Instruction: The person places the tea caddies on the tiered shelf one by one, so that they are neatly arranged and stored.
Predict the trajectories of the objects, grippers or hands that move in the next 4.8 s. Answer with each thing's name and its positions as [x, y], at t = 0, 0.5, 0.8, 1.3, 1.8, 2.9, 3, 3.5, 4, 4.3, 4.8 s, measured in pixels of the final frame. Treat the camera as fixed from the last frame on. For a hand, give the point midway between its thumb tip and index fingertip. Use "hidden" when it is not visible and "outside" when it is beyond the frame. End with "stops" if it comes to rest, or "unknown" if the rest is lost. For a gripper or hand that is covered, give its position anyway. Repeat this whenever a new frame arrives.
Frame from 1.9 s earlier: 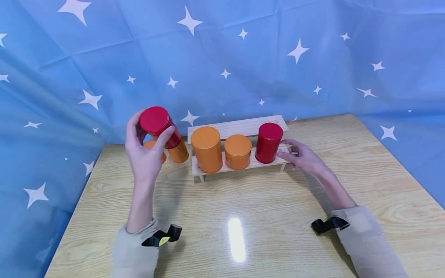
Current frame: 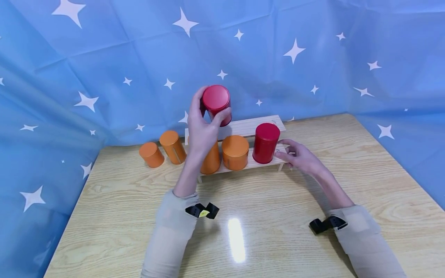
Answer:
tall red tea caddy: [218, 105] [234, 104] [243, 106] [247, 109] [250, 109] [259, 107] stops
left hand: [224, 96] [243, 95] [251, 96] [253, 98] [257, 97] [269, 97] [269, 97] [269, 95] [269, 88] [268, 88] [242, 94]

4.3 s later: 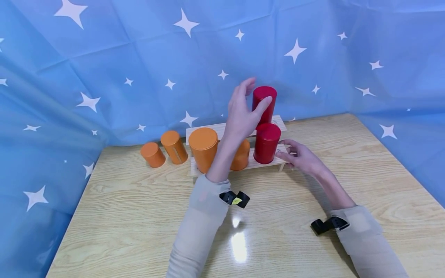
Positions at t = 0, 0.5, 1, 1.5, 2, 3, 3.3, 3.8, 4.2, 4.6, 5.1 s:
small short orange tea caddy: [153, 154] [153, 154] [153, 154] [153, 154] [153, 154] [153, 154] [153, 154] [153, 154] [153, 155] [153, 154] [144, 145]
left hand: [268, 89] [243, 94] [221, 105] [198, 116] [184, 121] [155, 130] [153, 135] [156, 143] [156, 148] [156, 149] [148, 140]

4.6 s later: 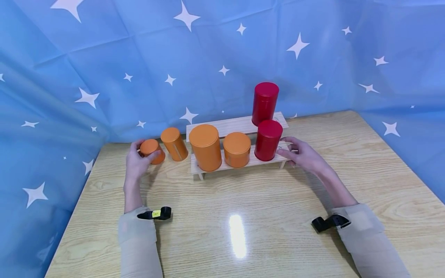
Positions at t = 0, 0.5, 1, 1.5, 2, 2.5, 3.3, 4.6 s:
small short orange tea caddy: [153, 151] [144, 142] [135, 132] [143, 124] [159, 120] [172, 117] [190, 110] [227, 115]
left hand: [156, 146] [148, 136] [138, 125] [145, 118] [163, 115] [176, 111] [194, 103] [236, 108]

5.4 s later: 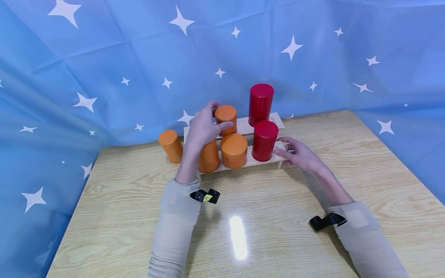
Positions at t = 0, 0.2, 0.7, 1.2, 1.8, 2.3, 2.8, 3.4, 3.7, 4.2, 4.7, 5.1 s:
left hand: [232, 114] [234, 114] [233, 111] [229, 101] [211, 101] [187, 115] [175, 123] [175, 130] [176, 132] [177, 136] [176, 137] [173, 132]

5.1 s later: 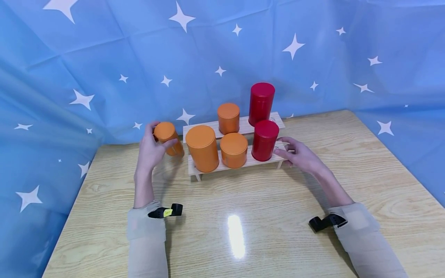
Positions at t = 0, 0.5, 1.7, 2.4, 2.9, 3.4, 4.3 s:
slim orange tea caddy: [168, 139] [165, 125] [174, 120] [176, 118] [184, 116] [191, 115] [198, 114]
left hand: [172, 131] [171, 119] [179, 110] [182, 106] [191, 104] [199, 103] [203, 102]

